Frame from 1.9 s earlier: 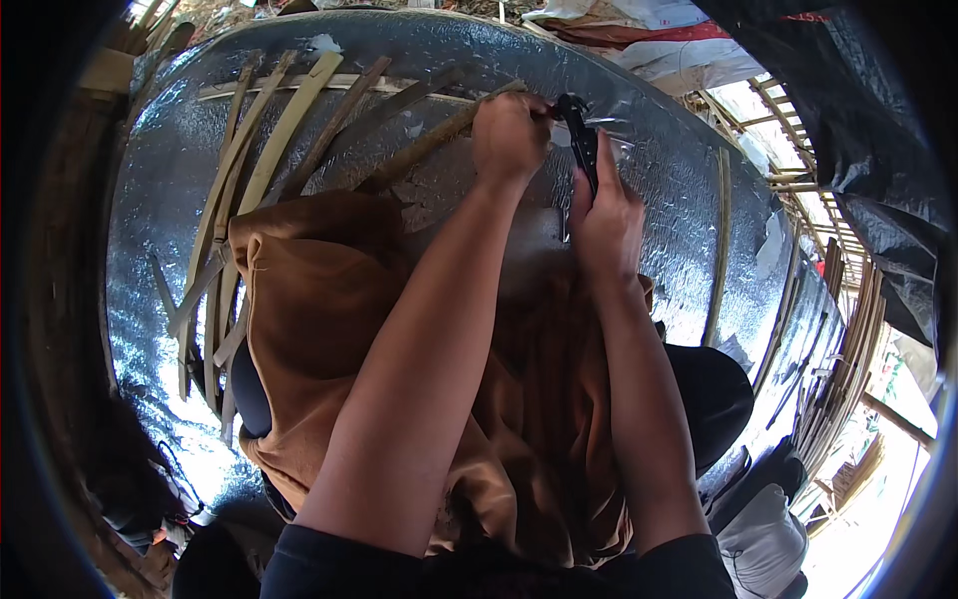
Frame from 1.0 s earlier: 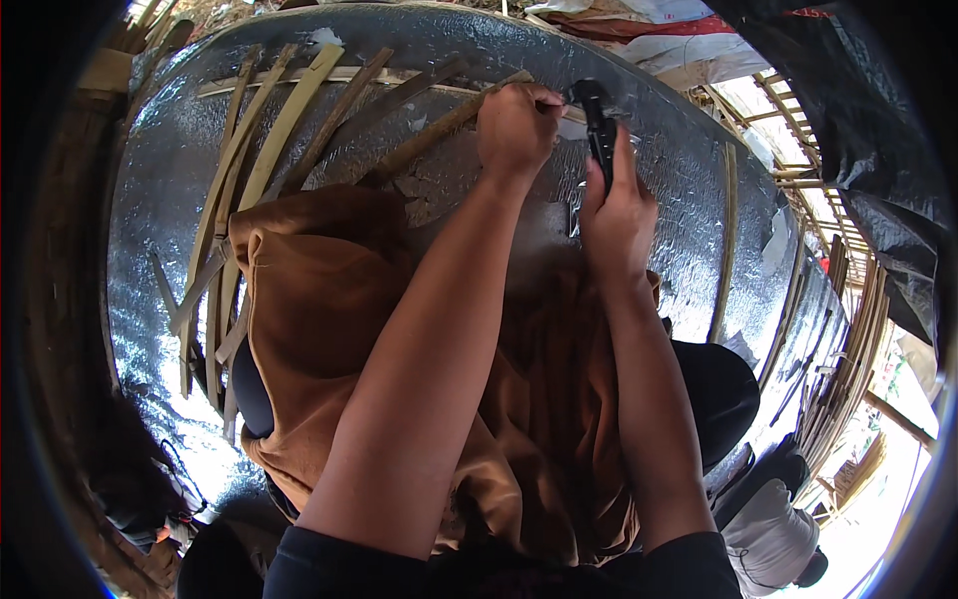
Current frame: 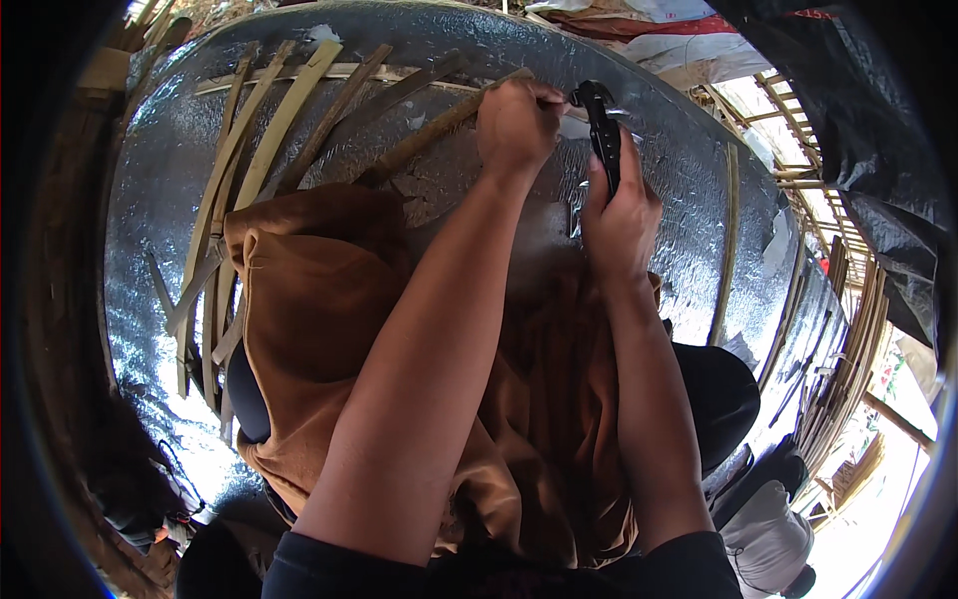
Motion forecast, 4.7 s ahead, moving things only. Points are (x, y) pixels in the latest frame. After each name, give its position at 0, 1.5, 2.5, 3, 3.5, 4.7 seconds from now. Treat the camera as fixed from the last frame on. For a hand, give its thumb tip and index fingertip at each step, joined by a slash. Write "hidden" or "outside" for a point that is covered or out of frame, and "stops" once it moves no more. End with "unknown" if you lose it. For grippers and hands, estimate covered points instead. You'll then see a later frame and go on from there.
black multi-tool claw hammer: (603, 130) (631, 129) (626, 130) (623, 132) (587, 133) (601, 128)
left hand: (561, 105)/(560, 101) (567, 102)/(562, 98) (553, 102)/(553, 94) (552, 113)/(554, 92) (538, 132)/(531, 94) (544, 133)/(539, 97)
right hand: (597, 161)/(625, 125) (620, 152)/(645, 125) (618, 149)/(641, 135) (615, 150)/(636, 129) (583, 161)/(607, 126) (593, 161)/(622, 128)

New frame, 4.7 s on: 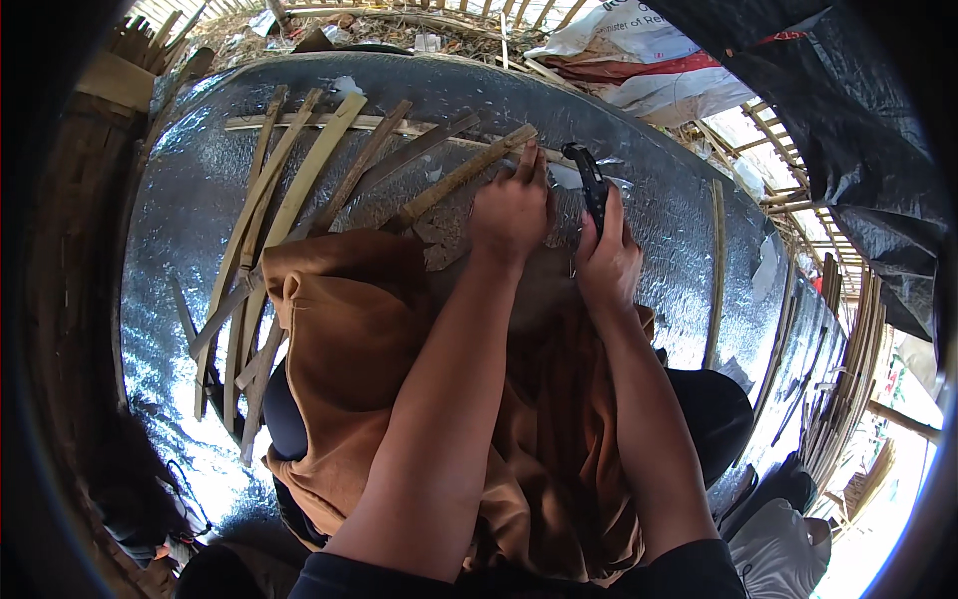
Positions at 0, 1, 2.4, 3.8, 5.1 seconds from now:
left hand: (541, 189)/(537, 156) (537, 192)/(533, 155) (538, 189)/(536, 156) (537, 193)/(535, 160) (546, 162)/(553, 155)
right hand: (585, 213)/(610, 181) (584, 216)/(610, 188) (585, 212)/(610, 187) (592, 210)/(621, 184) (595, 195)/(613, 181)

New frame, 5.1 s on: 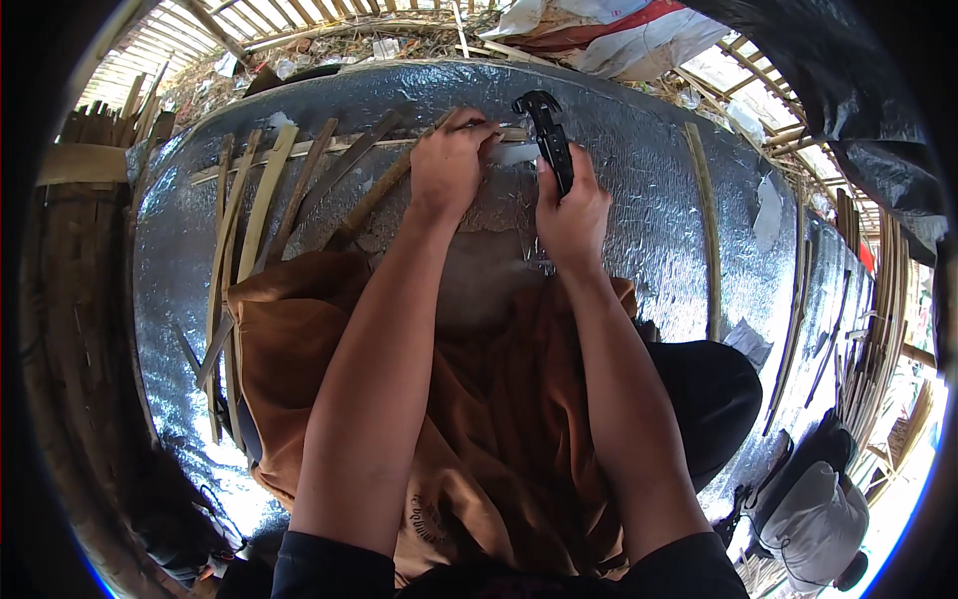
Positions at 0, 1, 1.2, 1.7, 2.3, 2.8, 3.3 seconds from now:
black multi-tool claw hammer: (551, 141) (559, 141) (565, 134) (557, 202) (548, 173) (544, 185) (546, 192)
left hand: (490, 139)/(497, 130) (488, 148)/(496, 125) (480, 168)/(480, 136) (477, 178)/(480, 135) stops
right hand: (544, 162)/(563, 143) (552, 160)/(567, 146) (563, 160)/(581, 141) (593, 194)/(582, 179) (586, 168)/(574, 154) (584, 170)/(572, 159) (586, 181)/(575, 167)

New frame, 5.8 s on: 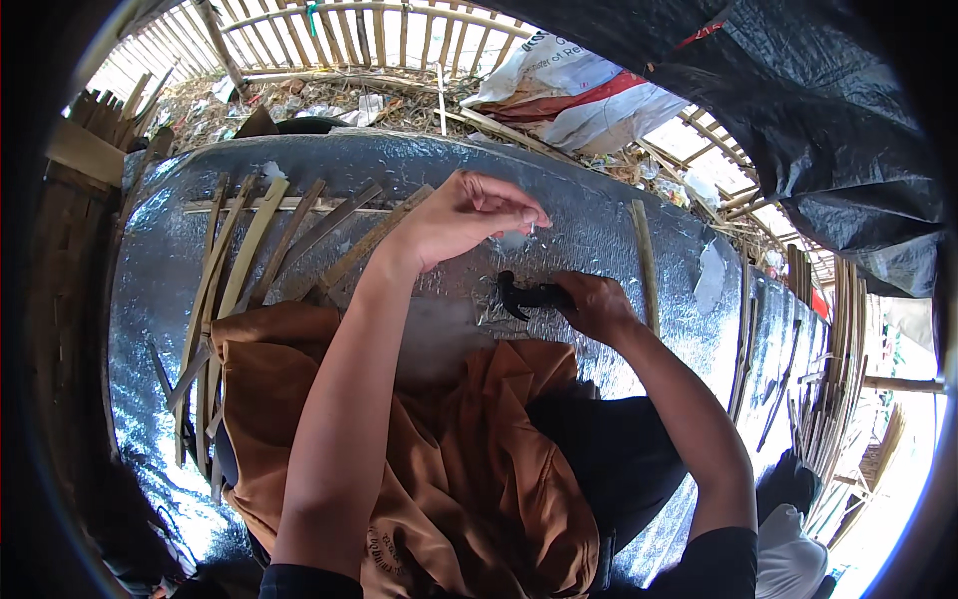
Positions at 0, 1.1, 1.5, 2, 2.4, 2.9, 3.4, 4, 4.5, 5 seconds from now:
black multi-tool claw hammer: (539, 297) (540, 297) (538, 296) (537, 296) (537, 295) (546, 277) (520, 214) (492, 212) (498, 211) (503, 212)
small metal nail: (531, 228) (470, 200) (466, 204) (464, 203) (463, 204) (466, 207) stops
left hand: (532, 219)/(543, 218) (476, 204)/(474, 199) (464, 206)/(459, 202) (463, 204)/(457, 203) (462, 203)/(456, 203) (463, 208)/(457, 205) stops
right hand: (558, 305)/(555, 280) (566, 307)/(557, 276) (567, 310)/(559, 277) (565, 306)/(560, 279) (565, 305)/(561, 279) (548, 302)/(552, 275) (516, 240)/(530, 244) (492, 242)/(512, 223) (493, 245)/(516, 224) (502, 235)/(522, 215)

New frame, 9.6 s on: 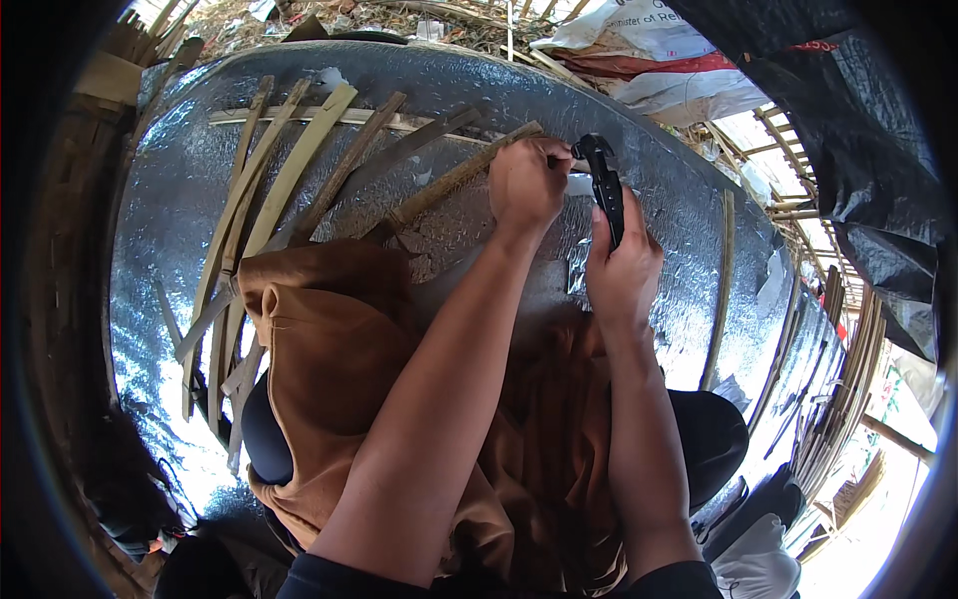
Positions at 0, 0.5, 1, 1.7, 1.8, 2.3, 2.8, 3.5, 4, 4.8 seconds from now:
black multi-tool claw hammer: (605, 183) (604, 184) (609, 181) (606, 182) (612, 186) (630, 179) (622, 174) (621, 176) (638, 177) (511, 118)
left hand: (565, 160)/(570, 154) (567, 157)/(567, 152) (570, 157)/(566, 155) (570, 159)/(565, 153) (574, 158)/(569, 152) (574, 151)/(569, 148) (567, 158)/(561, 152) (571, 158)/(566, 151) (573, 162)/(564, 147) (528, 137)/(512, 160)
right hand: (600, 212)/(620, 186) (601, 209)/(617, 186) (602, 208)/(624, 183) (604, 210)/(627, 180) (601, 212)/(623, 183) (617, 206)/(645, 175) (608, 206)/(637, 175) (611, 205)/(633, 175) (627, 196)/(642, 181) (574, 210)/(595, 144)

